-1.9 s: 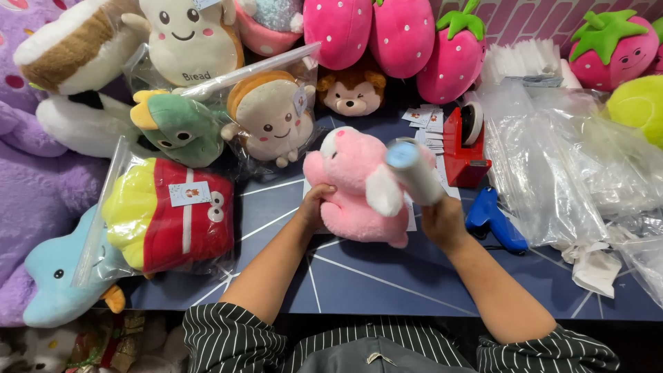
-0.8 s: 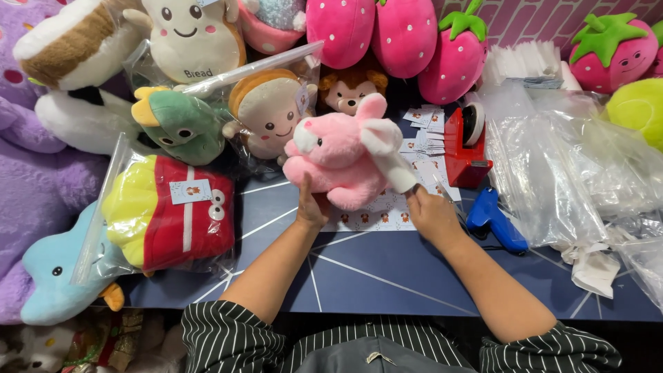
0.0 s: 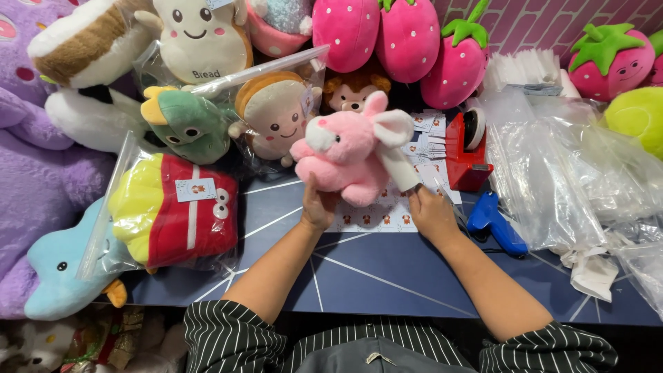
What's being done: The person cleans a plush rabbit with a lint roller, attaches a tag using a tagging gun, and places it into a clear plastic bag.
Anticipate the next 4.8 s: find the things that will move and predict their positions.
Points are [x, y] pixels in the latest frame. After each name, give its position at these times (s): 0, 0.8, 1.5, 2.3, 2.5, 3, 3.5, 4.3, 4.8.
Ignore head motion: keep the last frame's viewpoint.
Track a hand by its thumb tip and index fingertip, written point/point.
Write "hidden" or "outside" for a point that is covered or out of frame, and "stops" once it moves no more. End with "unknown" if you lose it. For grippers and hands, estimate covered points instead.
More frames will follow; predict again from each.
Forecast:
pink plush rabbit: [349, 153] [372, 191] [372, 174] [362, 150] [342, 140] [340, 145] [341, 141] [354, 142] [334, 141]
white lint roller with blue handle: [400, 169] [409, 164] [407, 163] [374, 188] [413, 151] [391, 164] [375, 182] [374, 184] [385, 173]
left hand: [306, 166]/[332, 153] [330, 171]/[347, 179] [335, 165]/[344, 162] [324, 168]/[333, 157] [306, 170]/[310, 155] [311, 177]/[323, 162] [313, 180]/[322, 165] [307, 185]/[341, 160] [316, 172]/[315, 161]
right hand: [411, 193]/[418, 197] [426, 186]/[431, 192] [420, 185]/[429, 192] [396, 203]/[406, 208] [420, 184]/[423, 190] [405, 196]/[405, 197] [390, 209]/[397, 210] [392, 206]/[401, 200] [400, 203]/[409, 203]

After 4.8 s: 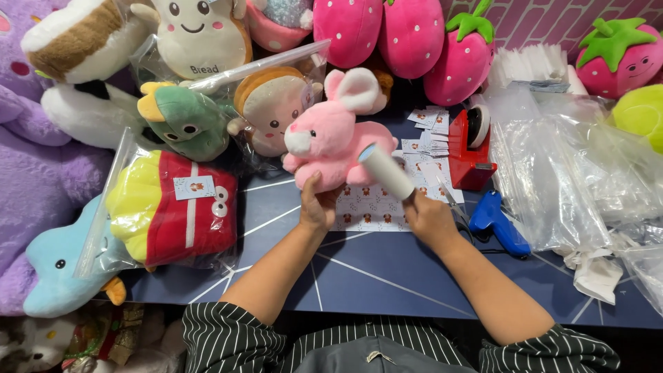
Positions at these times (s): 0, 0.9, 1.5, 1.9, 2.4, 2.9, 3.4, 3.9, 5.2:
pink plush rabbit: [337, 140] [373, 176] [352, 166] [341, 170] [341, 175] [343, 181] [356, 187] [358, 172] [366, 186]
white lint roller with blue handle: [388, 173] [444, 139] [409, 164] [393, 186] [414, 163] [422, 153] [395, 196] [411, 179] [415, 167]
left hand: [318, 171]/[317, 159] [317, 186]/[334, 158] [337, 179]/[334, 149] [318, 187]/[322, 140] [322, 188]/[324, 145] [333, 195]/[337, 158] [345, 197]/[348, 169] [350, 203]/[343, 154] [354, 204]/[348, 158]
right hand: [403, 203]/[412, 204] [440, 170]/[426, 182] [413, 204]/[405, 187] [423, 207]/[423, 201] [424, 191]/[430, 196] [430, 184]/[432, 191] [410, 206]/[415, 212] [426, 199]/[431, 206] [426, 195]/[424, 201]

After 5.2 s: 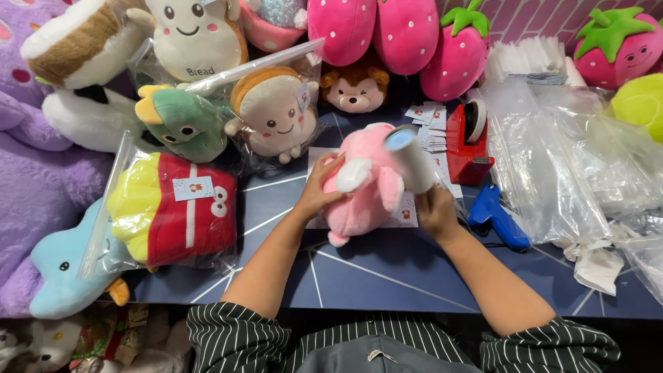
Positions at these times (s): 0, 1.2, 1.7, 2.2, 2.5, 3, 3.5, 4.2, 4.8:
pink plush rabbit: [363, 181] [363, 182] [352, 157] [350, 153] [353, 160] [347, 155] [344, 151] [357, 172] [336, 145]
white lint roller with blue handle: [411, 161] [374, 254] [376, 181] [369, 196] [366, 208] [375, 201] [418, 147] [408, 144] [368, 191]
left hand: [351, 200]/[344, 154] [332, 165]/[329, 168] [319, 157]/[308, 155] [308, 154]/[308, 159] [309, 155]/[311, 163] [308, 155]/[312, 163] [319, 157]/[324, 161] [316, 165]/[337, 163] [315, 155]/[307, 148]
right hand: [422, 189]/[421, 195] [399, 238]/[403, 230] [402, 201]/[408, 202] [393, 208]/[397, 208] [393, 216]/[397, 213] [396, 209]/[403, 213] [423, 179]/[421, 184] [405, 183]/[406, 187] [403, 207]/[405, 205]

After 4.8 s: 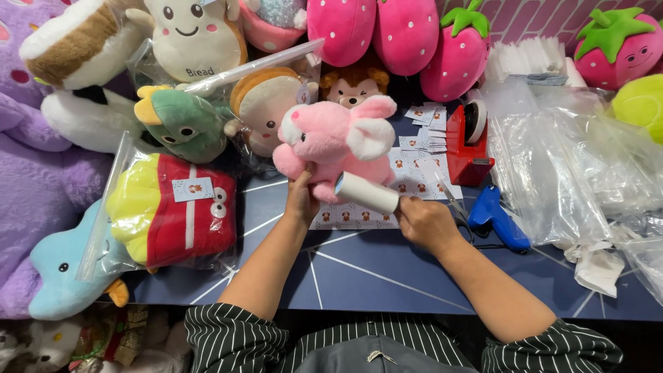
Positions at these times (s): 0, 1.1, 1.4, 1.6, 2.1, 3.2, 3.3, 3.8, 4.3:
pink plush rabbit: [337, 147] [342, 151] [335, 165] [340, 180] [336, 189] [333, 166] [331, 159] [333, 151] [338, 154]
white lint roller with blue handle: [369, 194] [419, 146] [394, 186] [396, 176] [395, 170] [387, 185] [388, 187] [368, 193] [378, 179]
left hand: [316, 157]/[308, 150] [307, 156]/[324, 154] [308, 163]/[324, 154] [308, 162]/[322, 153] [288, 174]/[298, 160] [310, 156]/[303, 133] [305, 160]/[288, 137] [305, 162]/[286, 163] [318, 170]/[321, 167]
right hand: [404, 210]/[405, 207] [424, 177]/[427, 184] [417, 198]/[423, 207] [419, 198]/[423, 203] [418, 197]/[419, 198] [408, 203]/[411, 204] [411, 203]/[416, 206] [395, 206]/[402, 208] [398, 197]/[406, 201]

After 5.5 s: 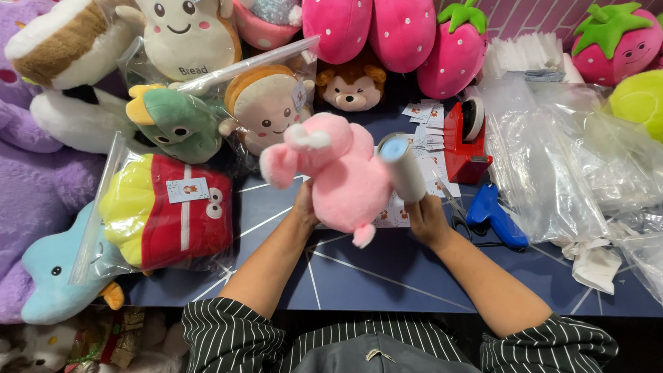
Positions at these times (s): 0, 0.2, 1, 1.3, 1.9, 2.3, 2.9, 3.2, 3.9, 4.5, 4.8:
pink plush rabbit: [337, 174] [330, 169] [343, 213] [345, 208] [348, 196] [344, 184] [340, 163] [341, 167] [353, 169] [342, 175] [349, 172]
white lint roller with blue handle: [403, 169] [382, 209] [411, 156] [384, 204] [389, 200] [363, 221] [453, 119] [403, 155] [382, 134] stops
left hand: [311, 168]/[318, 156] [291, 197]/[298, 182] [323, 175]/[322, 152] [326, 179]/[325, 151] [326, 176]/[323, 153] [319, 169]/[315, 150] [316, 172]/[289, 164] [304, 169]/[283, 167] [306, 170]/[305, 174] [297, 182]/[294, 182] [302, 183]/[300, 176]
right hand: [413, 194]/[412, 209] [400, 210]/[405, 220] [426, 187]/[421, 197] [403, 211]/[409, 219] [412, 204]/[421, 211] [394, 222]/[400, 222] [450, 166]/[452, 161] [404, 173]/[417, 163] [413, 173]/[406, 157] [392, 200]/[397, 157] [398, 183]/[406, 179]

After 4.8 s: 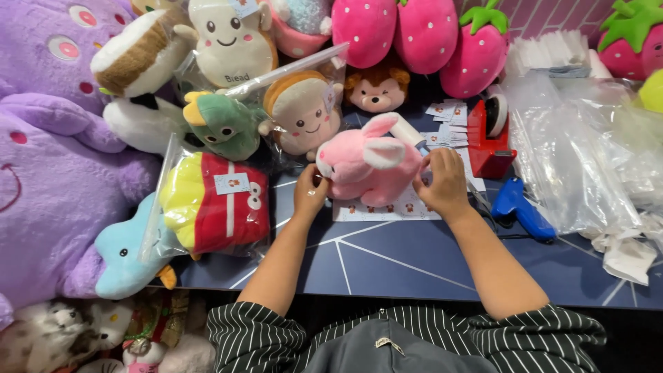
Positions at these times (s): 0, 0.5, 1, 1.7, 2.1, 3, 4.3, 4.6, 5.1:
small light-blue printed tag: [439, 110] [439, 110] [439, 110] [439, 110] [439, 110] [439, 110] hidden [431, 124] [440, 118]
left hand: [326, 177]/[324, 171] [325, 181]/[324, 165] [320, 181]/[318, 168] [321, 177]/[319, 166] [320, 174]/[319, 166] [313, 181]/[319, 162] [313, 178]/[317, 164] [318, 156]/[313, 143] [366, 138]/[371, 125]
right hand: [418, 173]/[425, 168] [326, 198]/[324, 191] [340, 185]/[341, 182] [459, 200]/[460, 201] [495, 150]/[500, 148] [492, 144]/[505, 128] [439, 116]/[429, 105] [437, 131]/[442, 108] [446, 117]/[451, 97]

